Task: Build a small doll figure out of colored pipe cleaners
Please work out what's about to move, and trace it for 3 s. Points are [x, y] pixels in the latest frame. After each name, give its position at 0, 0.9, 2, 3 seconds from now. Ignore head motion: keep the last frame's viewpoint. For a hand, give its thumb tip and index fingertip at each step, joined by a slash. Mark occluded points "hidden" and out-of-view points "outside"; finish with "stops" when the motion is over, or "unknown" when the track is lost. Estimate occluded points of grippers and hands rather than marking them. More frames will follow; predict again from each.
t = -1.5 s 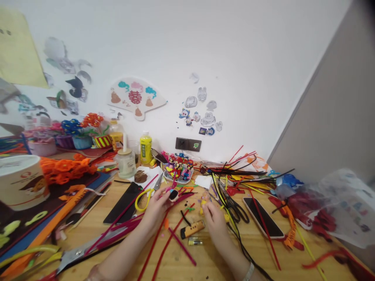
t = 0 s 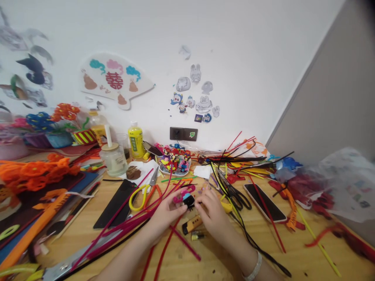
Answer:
left hand: [189, 206]/[187, 190] [188, 206]/[188, 189] [191, 207]/[187, 192] [190, 208]/[189, 214]

